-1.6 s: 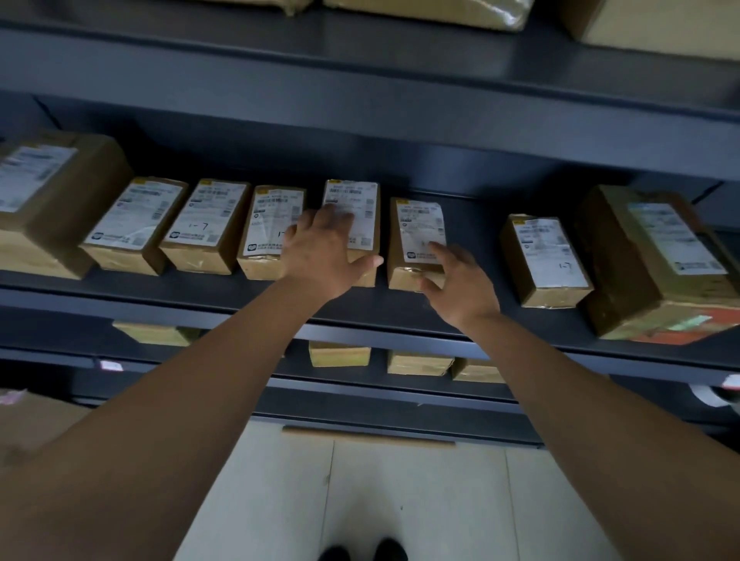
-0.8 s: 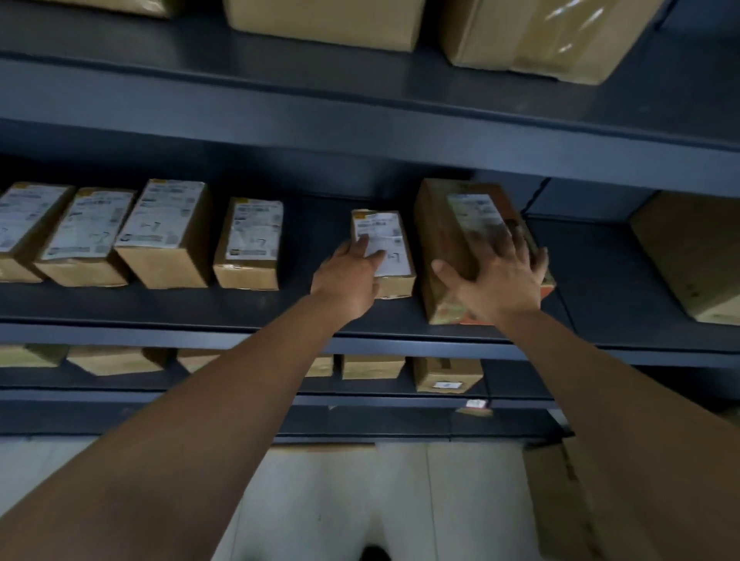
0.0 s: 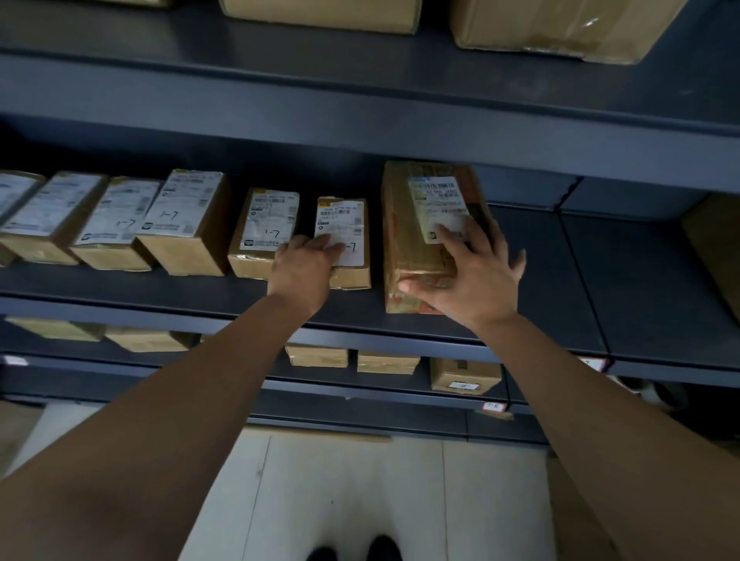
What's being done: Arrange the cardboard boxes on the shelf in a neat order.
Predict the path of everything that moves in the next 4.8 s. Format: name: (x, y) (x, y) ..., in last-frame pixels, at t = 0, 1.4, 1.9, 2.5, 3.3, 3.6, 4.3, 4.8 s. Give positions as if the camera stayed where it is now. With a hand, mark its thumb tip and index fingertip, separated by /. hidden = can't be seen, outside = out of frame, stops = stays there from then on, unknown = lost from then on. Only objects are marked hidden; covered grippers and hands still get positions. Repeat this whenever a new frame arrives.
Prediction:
large cardboard box with orange side: (437, 235) (419, 238) (422, 231) stops
cardboard box with scribbled label: (58, 329) (58, 329) (58, 329) (58, 329) (58, 329) (53, 308) (68, 301) (61, 297)
brown cardboard box with white label: (150, 340) (150, 340) (150, 340) (150, 340) (150, 340) (145, 315) (136, 300) (141, 296)
left hand: (328, 263)/(340, 233) (327, 281)/(332, 239) (262, 398)/(263, 357) (76, 497)/(80, 451) (43, 364)/(36, 339) (76, 337)/(54, 308) (71, 322)/(60, 301) (86, 314)/(86, 294)
right hand: (401, 281)/(438, 227) (437, 293)/(470, 247) (390, 405)/(410, 357) (217, 491)/(239, 440) (144, 372)/(161, 341) (146, 349)/(158, 317) (123, 332)/(125, 308) (132, 329)/(140, 300)

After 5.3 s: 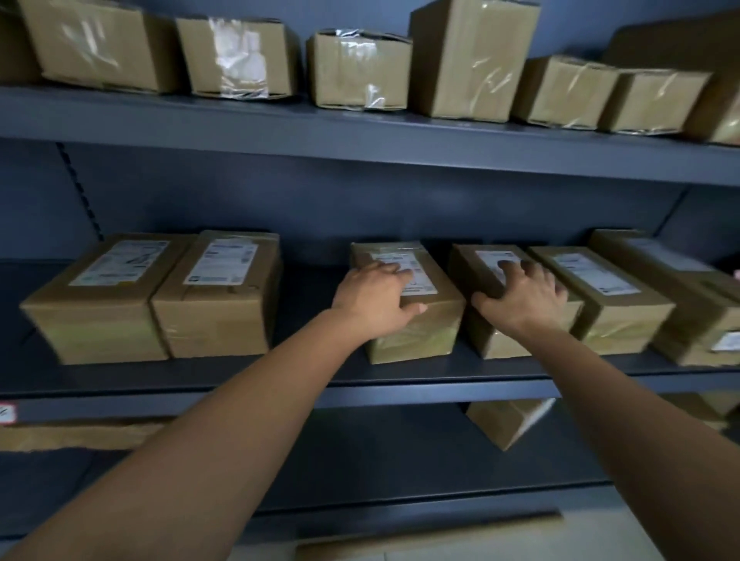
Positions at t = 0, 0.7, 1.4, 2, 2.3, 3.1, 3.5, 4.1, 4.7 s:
yellow-taped cardboard box marked 1-8: (407, 298) (365, 298) (329, 293) (329, 291) (326, 290) (311, 291) stops
clear-taped cardboard box with white label: (509, 298) (445, 297) (418, 289) (412, 284) (411, 286) (402, 288) stops
clear-taped cardboard box with white label: (604, 296) (604, 296) (604, 296) (604, 296) (604, 296) (604, 296) (617, 299) (559, 291) (536, 292)
long cardboard box with two labels: (682, 291) (682, 291) (682, 291) (682, 291) (682, 291) (682, 291) (677, 293) (634, 291) (593, 291)
left hand: (425, 302)/(412, 265) (369, 301)/(370, 277) (325, 300)/(331, 279) (314, 302)/(311, 280) (316, 298)/(311, 276) (547, 282)/(516, 248) (636, 317)/(616, 283) (555, 300)/(548, 274) (526, 298)/(522, 275)
right hand: (475, 291)/(504, 258) (424, 309)/(439, 277) (395, 305)/(420, 274) (406, 305)/(418, 283) (410, 307)/(421, 271) (632, 289)/(654, 263) (701, 317)/(726, 289) (644, 312)/(664, 292) (603, 314)/(622, 296)

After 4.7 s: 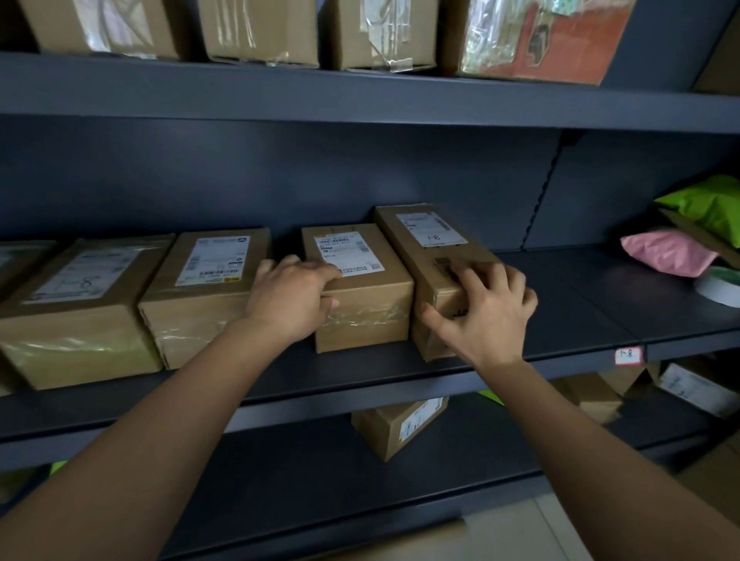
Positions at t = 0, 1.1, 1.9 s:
clear-taped cardboard box with white label: (208, 295) (225, 294) (227, 296)
clear-taped cardboard box with white label: (357, 283) (332, 290) (332, 290)
long cardboard box with two labels: (443, 275) (403, 297) (389, 300)
left hand: (340, 293)/(340, 265) (238, 306)/(242, 280) (252, 308)/(247, 271)
right hand: (426, 303)/(459, 280) (405, 302)/(422, 275) (393, 309)/(415, 280)

